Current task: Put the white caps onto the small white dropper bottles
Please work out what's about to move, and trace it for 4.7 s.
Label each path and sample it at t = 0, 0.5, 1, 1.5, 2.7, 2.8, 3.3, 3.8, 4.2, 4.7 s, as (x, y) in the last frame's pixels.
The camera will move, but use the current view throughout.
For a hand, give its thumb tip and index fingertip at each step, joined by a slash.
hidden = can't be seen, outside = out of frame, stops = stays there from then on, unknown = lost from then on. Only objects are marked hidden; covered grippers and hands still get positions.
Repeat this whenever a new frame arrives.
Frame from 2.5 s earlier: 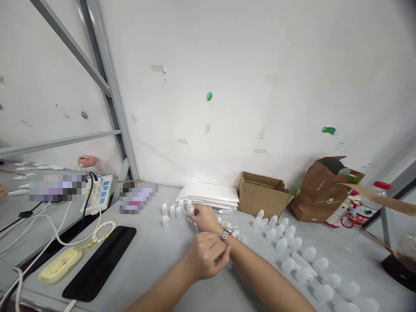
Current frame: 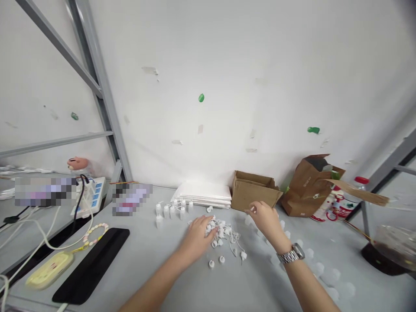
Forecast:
small white dropper bottle: (251, 214) (246, 222) (234, 224) (237, 224) (222, 231) (221, 231) (221, 232) (222, 232) (224, 232) (225, 228)
small white dropper tip: hidden hidden (205, 234) (208, 224) (215, 223) (215, 222) (216, 226) (215, 224) (217, 224) (217, 219)
left hand: (217, 228)/(216, 217) (210, 232)/(211, 232) (209, 241)/(210, 235) (211, 223)/(210, 225) (216, 221)/(222, 220) (216, 222)/(222, 221) (216, 223)/(222, 223) (215, 222)/(223, 223) (218, 223)/(224, 222) (214, 220)/(222, 220)
right hand: (247, 209)/(248, 208) (245, 215)/(246, 220) (234, 226)/(233, 222) (231, 219)/(234, 221) (221, 235)/(217, 229) (222, 237)/(217, 231) (225, 239)/(217, 232) (216, 235)/(217, 240) (219, 237)/(219, 241) (221, 230)/(220, 240)

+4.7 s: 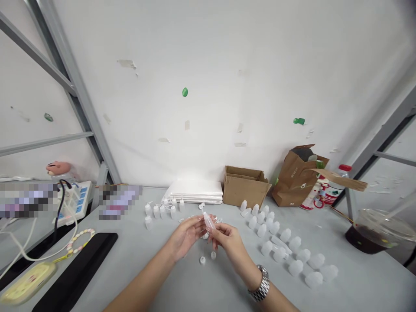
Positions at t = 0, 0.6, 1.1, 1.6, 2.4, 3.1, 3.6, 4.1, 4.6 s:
small white dropper bottle: (210, 224) (210, 223) (209, 224) (208, 226) (209, 231) (213, 224) (212, 225) (222, 215) (218, 218)
small white dropper tip: (205, 216) (205, 215) (205, 215) (204, 218) (205, 221) (207, 216) (206, 218) (218, 206) (214, 209)
left hand: (202, 217)/(211, 217) (202, 219)/(211, 217) (201, 220)/(211, 219) (201, 221)/(212, 218) (204, 222)/(211, 223) (207, 222)/(214, 215) (206, 220)/(214, 216) (210, 234)/(212, 228) (202, 233)/(208, 230)
right hand: (209, 226)/(209, 237) (208, 228)/(207, 232) (210, 227)/(210, 239) (211, 228)/(211, 240) (213, 231)/(206, 238) (210, 229)/(213, 229) (212, 231)/(210, 228) (218, 219)/(220, 221) (216, 222)/(217, 225)

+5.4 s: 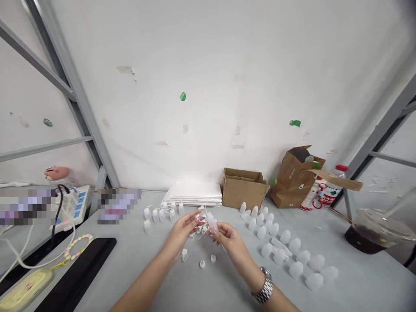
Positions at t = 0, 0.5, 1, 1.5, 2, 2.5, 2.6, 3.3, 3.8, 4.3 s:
small white dropper bottle: (213, 224) (206, 231) (206, 234) (204, 230) (208, 231) (208, 230) (207, 228) (212, 221) (208, 225) (210, 229)
left hand: (201, 218)/(203, 213) (201, 220)/(205, 218) stops
right hand: (211, 229)/(208, 231) (205, 236)/(203, 242) (209, 235)/(204, 243) (207, 235)/(206, 233) (212, 227)/(207, 238) (213, 225)/(206, 241) (210, 229)/(207, 238) (215, 224)/(213, 232) (212, 228)/(208, 238) (209, 231)/(209, 233)

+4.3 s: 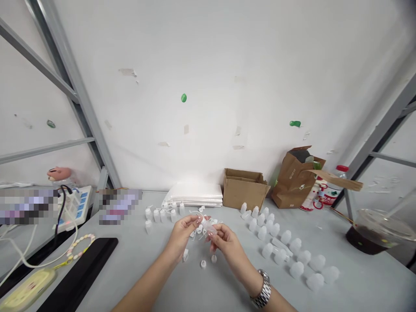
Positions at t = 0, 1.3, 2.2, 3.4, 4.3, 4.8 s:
left hand: (202, 218)/(206, 219) (206, 224)/(210, 226) (191, 212)/(200, 204) (193, 210)/(206, 209) (196, 215)/(207, 215) (199, 215)/(207, 214)
right hand: (210, 231)/(209, 233) (219, 222)/(217, 233) (210, 238)/(209, 241) (214, 228)/(213, 233) (210, 235)/(210, 243) (210, 231)/(210, 239)

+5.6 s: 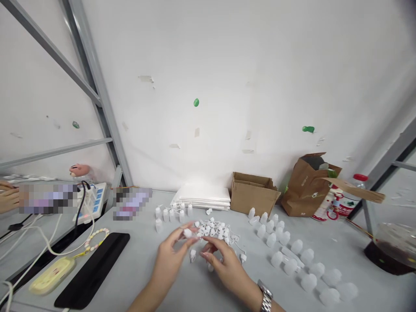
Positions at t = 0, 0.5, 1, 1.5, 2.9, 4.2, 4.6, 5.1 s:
small white dropper bottle: (189, 235) (149, 225) (156, 224) stops
small white dropper bottle: (254, 221) (254, 221) (254, 221) (254, 221) hidden (255, 219) (257, 222) (243, 230)
white cap with thin strap: (187, 233) (148, 223) (156, 221) stops
left hand: (193, 235)/(191, 221) (150, 225)/(148, 214) (143, 233)/(139, 219) (154, 228)/(144, 216) (157, 228)/(154, 224) (191, 243)/(189, 240) (187, 256)/(184, 251) (193, 223)/(195, 224)
right hand: (205, 252)/(202, 239) (208, 251)/(203, 239) (212, 251)/(207, 237) (197, 238)/(193, 234) (160, 227)/(165, 218) (258, 221)/(257, 222) (259, 225)/(260, 228) (242, 230)/(242, 230)

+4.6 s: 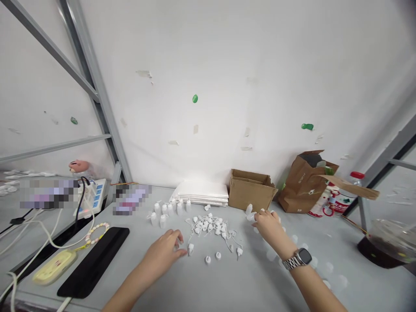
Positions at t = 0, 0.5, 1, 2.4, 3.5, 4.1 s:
small white dropper bottle: (254, 218) (240, 225) (233, 220) (211, 232) (217, 232) (217, 226)
small white dropper tip: hidden hidden (195, 219) (200, 211) (212, 224) (212, 217)
left hand: (184, 249)/(182, 245) (191, 218)/(193, 219) (194, 221)/(192, 225) (197, 209)/(198, 207) (213, 221)/(220, 222) (210, 222)/(220, 219)
right hand: (255, 220)/(256, 223) (239, 225)/(239, 225) (229, 221)/(230, 224) (210, 238)/(210, 237) (216, 237)/(215, 239) (214, 231)/(215, 237)

